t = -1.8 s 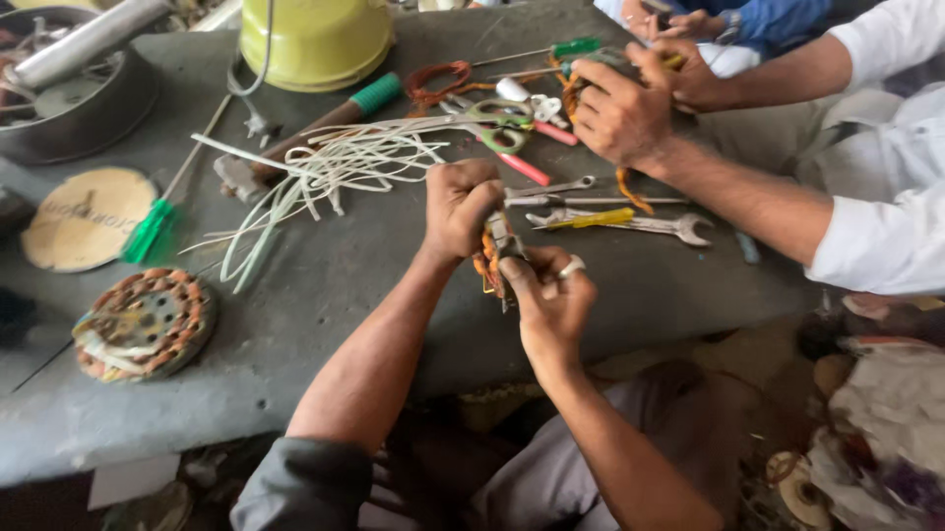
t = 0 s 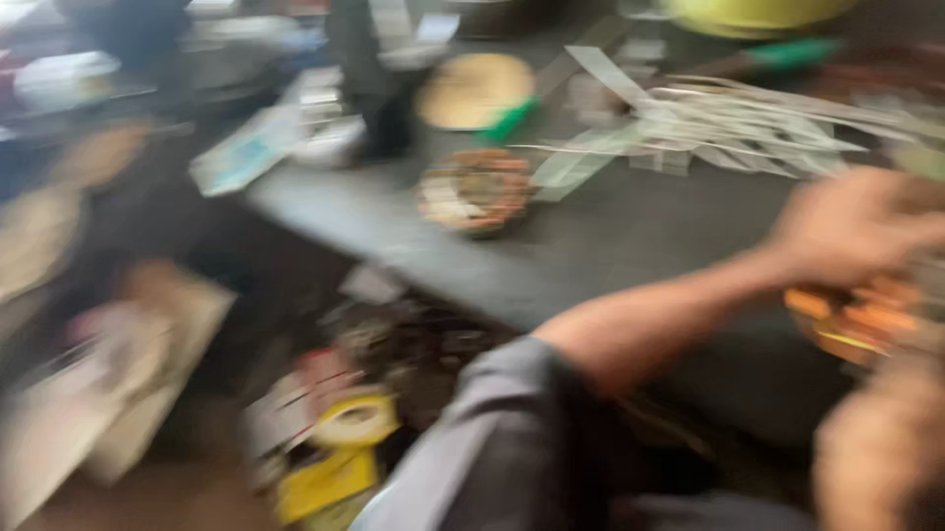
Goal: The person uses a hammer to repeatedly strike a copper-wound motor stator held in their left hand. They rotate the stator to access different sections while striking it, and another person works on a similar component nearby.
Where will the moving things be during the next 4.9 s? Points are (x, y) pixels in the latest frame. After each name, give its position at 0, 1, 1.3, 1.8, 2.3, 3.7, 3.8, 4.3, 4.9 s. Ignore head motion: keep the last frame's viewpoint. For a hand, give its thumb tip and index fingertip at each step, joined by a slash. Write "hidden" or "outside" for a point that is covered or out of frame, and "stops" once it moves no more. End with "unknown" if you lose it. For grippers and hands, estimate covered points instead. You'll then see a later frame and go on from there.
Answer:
copper-wound motor stator: (871, 302) (875, 317) (864, 309) (878, 321) (874, 322) (844, 323) (860, 337) (857, 340) (867, 330)
small gray piece of sandpaper: hidden outside (933, 290) outside outside (919, 327) (930, 363) (914, 373) outside
left hand: (925, 224)/(923, 209) outside outside/(944, 239) outside outside outside/(927, 256) stops

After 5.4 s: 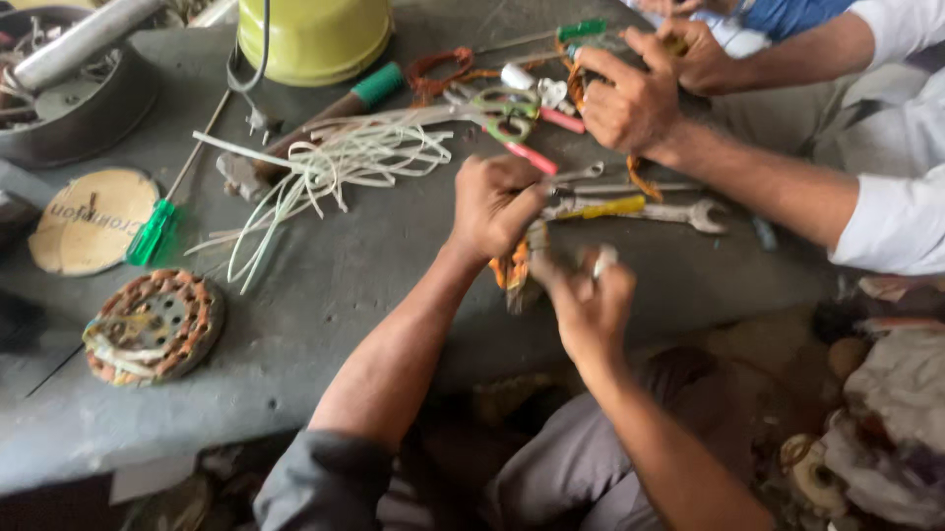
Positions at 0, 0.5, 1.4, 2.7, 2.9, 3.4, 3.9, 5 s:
small gray piece of sandpaper: (554, 265) (669, 234) (535, 244) (554, 273) (538, 230) (560, 222) (561, 246) (547, 227)
right hand: (530, 246)/(535, 248) (677, 224)/(693, 232) (470, 287)/(472, 274) (563, 146)/(571, 111) (567, 110)/(574, 72) (574, 116)/(578, 80) (585, 115)/(589, 99) (592, 91)/(598, 54)

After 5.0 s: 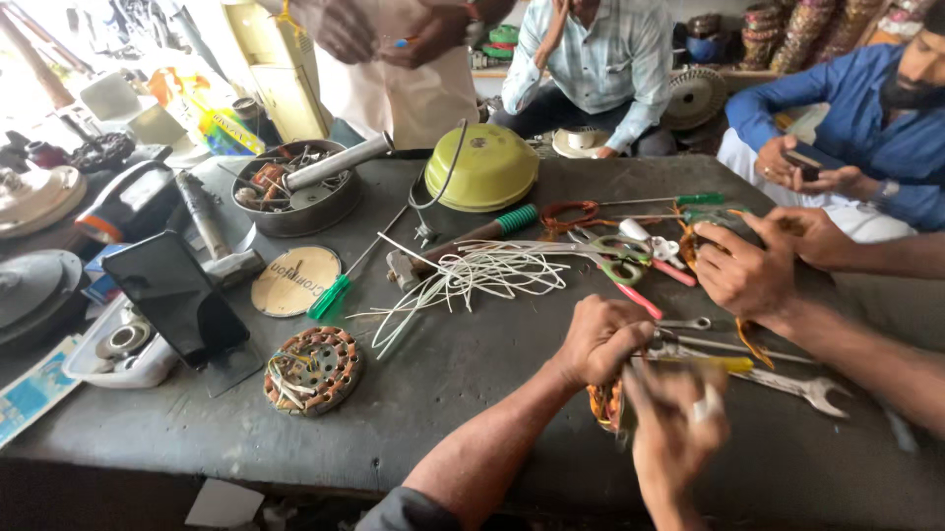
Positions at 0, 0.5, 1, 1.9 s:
copper-wound motor stator: (611, 394) (630, 408) (634, 398) (616, 398)
small gray piece of sandpaper: (654, 369) (673, 403) (666, 430) (671, 388)
right hand: (715, 252)/(723, 222) (701, 278)/(707, 254) (711, 273)/(723, 258) (683, 267)/(699, 230)

